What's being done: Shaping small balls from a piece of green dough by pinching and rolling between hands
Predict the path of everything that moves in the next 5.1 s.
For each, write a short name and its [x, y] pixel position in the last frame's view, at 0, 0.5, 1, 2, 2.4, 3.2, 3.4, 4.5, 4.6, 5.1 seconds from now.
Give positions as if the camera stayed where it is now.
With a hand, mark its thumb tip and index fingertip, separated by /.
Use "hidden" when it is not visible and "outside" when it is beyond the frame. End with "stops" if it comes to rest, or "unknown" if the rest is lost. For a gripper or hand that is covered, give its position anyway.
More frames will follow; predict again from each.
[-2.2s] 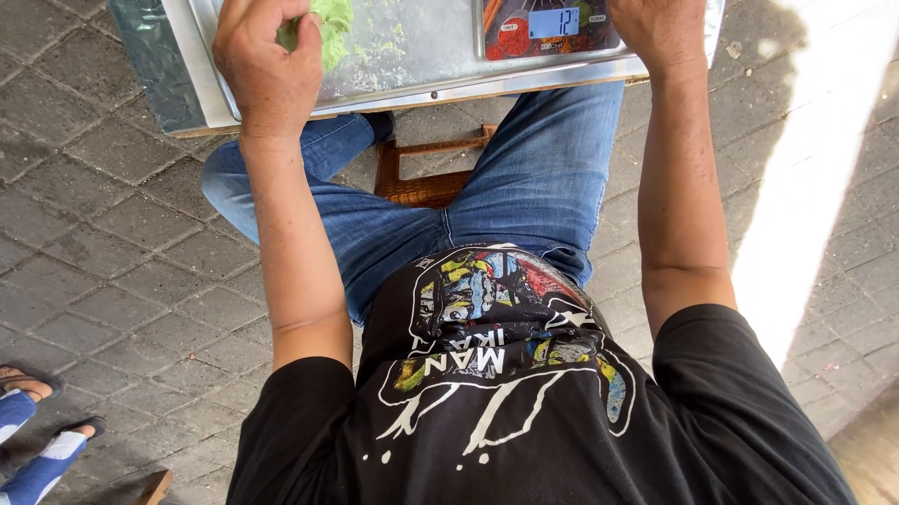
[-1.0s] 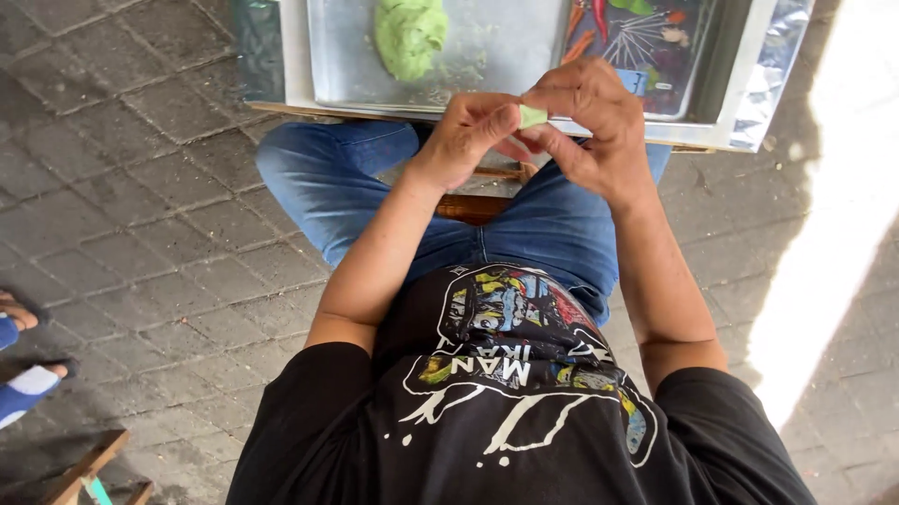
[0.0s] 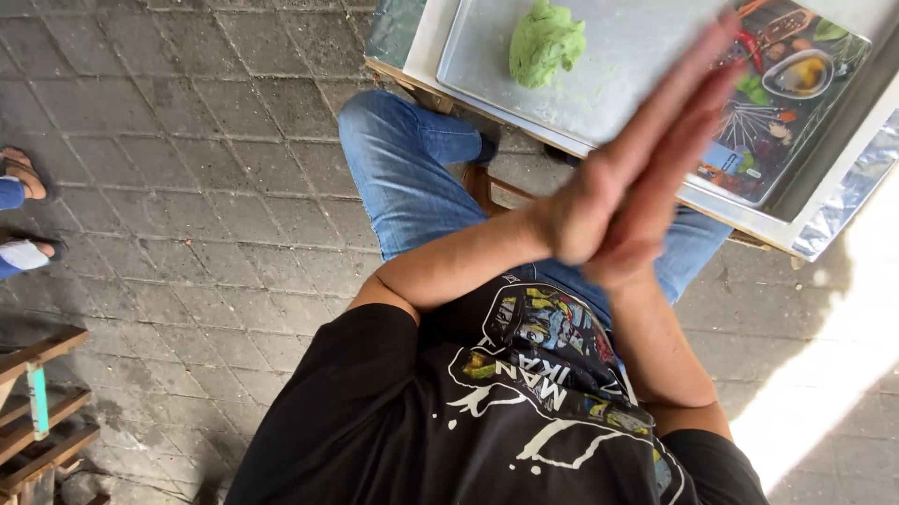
small piece of green dough: [631, 183] [630, 209] [637, 210] [639, 202] [643, 187] [623, 186] [619, 186] hidden hidden hidden
left hand: [642, 212]/[732, 73] [548, 168]/[697, 72] [562, 166]/[693, 84] [580, 158]/[695, 42] [697, 291]/[704, 72] [595, 125]/[683, 36] [599, 129]/[675, 39] [529, 146]/[675, 122] [536, 184]/[683, 131] [660, 303]/[733, 201]
right hand: [685, 225]/[705, 80] [591, 292]/[673, 97] [627, 280]/[757, 94] [651, 294]/[768, 104] [756, 310]/[859, 103] [643, 303]/[745, 129] [593, 203]/[736, 80] [505, 330]/[506, 191] [489, 313]/[485, 185] [626, 356]/[758, 269]

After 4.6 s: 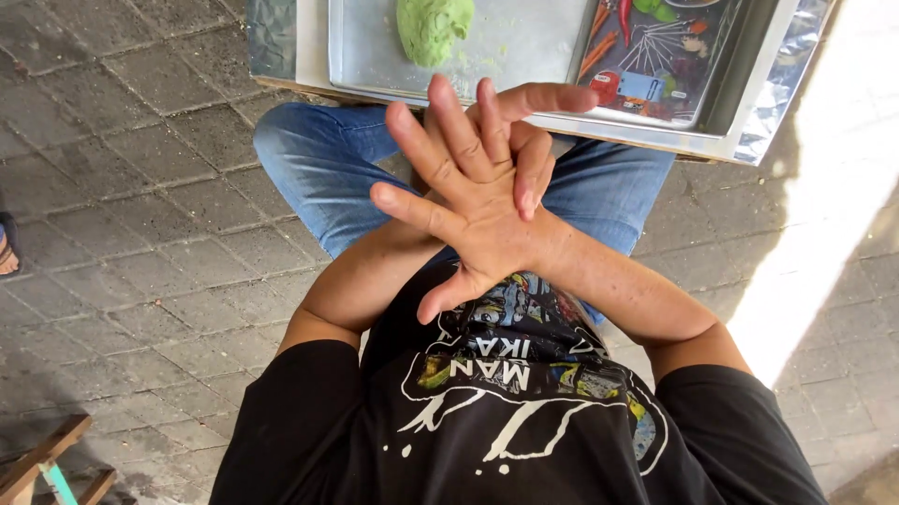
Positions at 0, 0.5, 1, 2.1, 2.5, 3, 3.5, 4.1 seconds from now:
left hand: [420, 177]/[566, 75] [590, 260]/[624, 142] [562, 279]/[635, 145] [506, 112]/[504, 102] [507, 114]/[506, 100] [511, 113]/[509, 112] [518, 123]/[517, 105] [515, 119]/[520, 100]
right hand: [424, 317]/[375, 190] [567, 325]/[665, 207] [559, 259]/[593, 112] [500, 116]/[508, 116] [514, 120]/[521, 105] [510, 125]/[516, 117] [512, 129]/[527, 124] [515, 130]/[531, 121]

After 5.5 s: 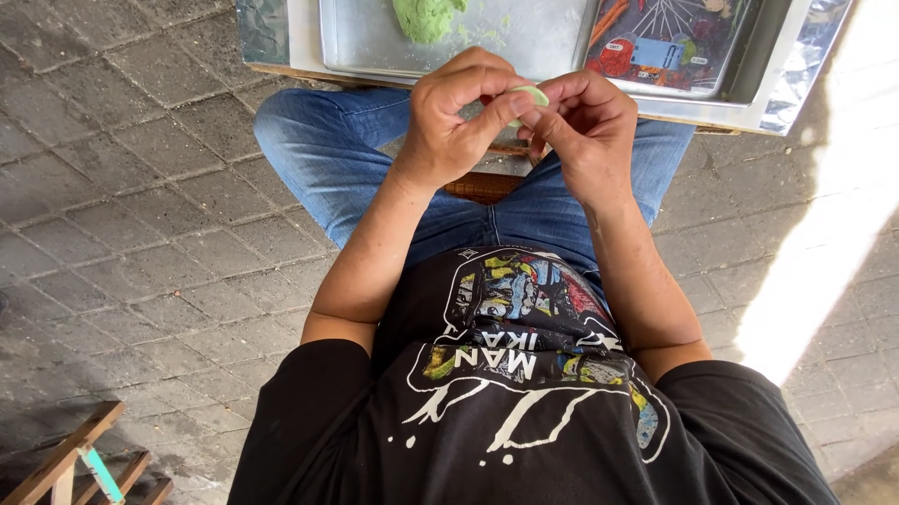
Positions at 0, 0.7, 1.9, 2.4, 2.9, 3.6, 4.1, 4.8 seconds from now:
left hand: [530, 104]/[533, 82] [527, 100]/[523, 89] [517, 98]/[523, 58] [523, 101]/[523, 77] [532, 99]/[530, 101] [515, 96]/[531, 57] [515, 96]/[528, 69] [518, 99]/[531, 85]

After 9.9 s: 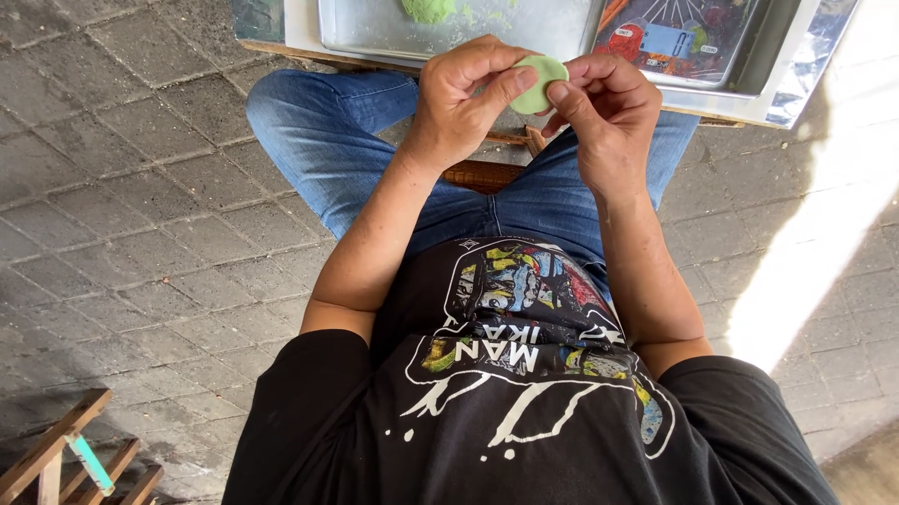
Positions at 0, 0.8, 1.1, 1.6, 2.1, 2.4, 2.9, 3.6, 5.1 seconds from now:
small piece of green dough: [538, 83] [542, 84] [542, 73] [558, 77] [560, 81] [560, 77] [566, 85] [565, 89] [557, 92]
left hand: [533, 75]/[542, 63] [542, 82]/[548, 64] [529, 74]/[545, 58] [530, 78]/[555, 62] [530, 71]/[557, 47] [533, 71]/[559, 61] [538, 77]/[559, 65] [538, 82]/[559, 73] [526, 85]/[551, 78]
right hand: [555, 83]/[562, 78] [554, 83]/[562, 68] [558, 80]/[563, 72] [558, 80]/[568, 75] [558, 77]/[568, 69] [558, 82]/[561, 73] [567, 80]/[571, 67] [550, 83]/[568, 61] [557, 94]/[548, 70]

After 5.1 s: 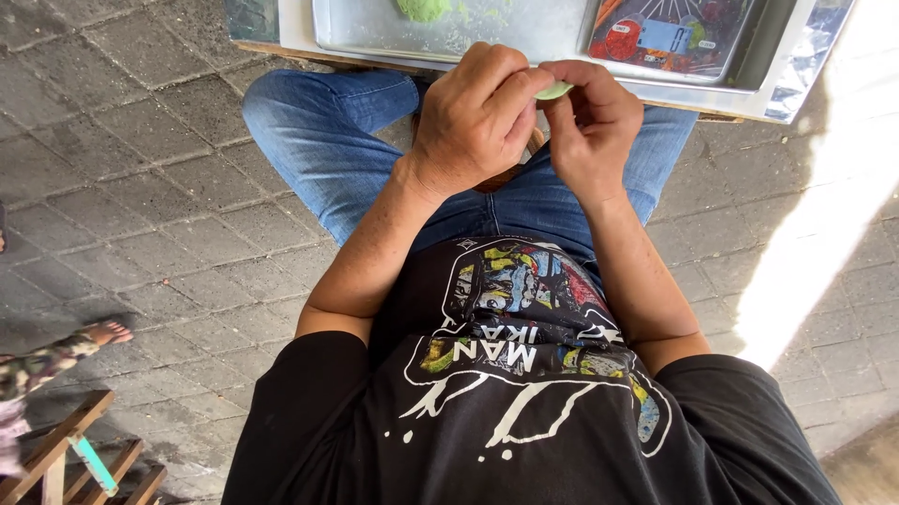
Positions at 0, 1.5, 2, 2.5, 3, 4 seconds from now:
small piece of green dough: [553, 91] [547, 91] [547, 87] [543, 87] [543, 84] [532, 96]
left hand: [522, 86]/[547, 78] [517, 81]/[552, 51] [520, 83]/[551, 48] [507, 75]/[552, 46] [514, 75]/[552, 46] [507, 76]/[546, 55]
right hand: [553, 93]/[545, 70] [549, 84]/[551, 78] [549, 81]/[549, 73] [549, 83]/[556, 79] [550, 79]/[556, 79] [534, 88]/[549, 81]

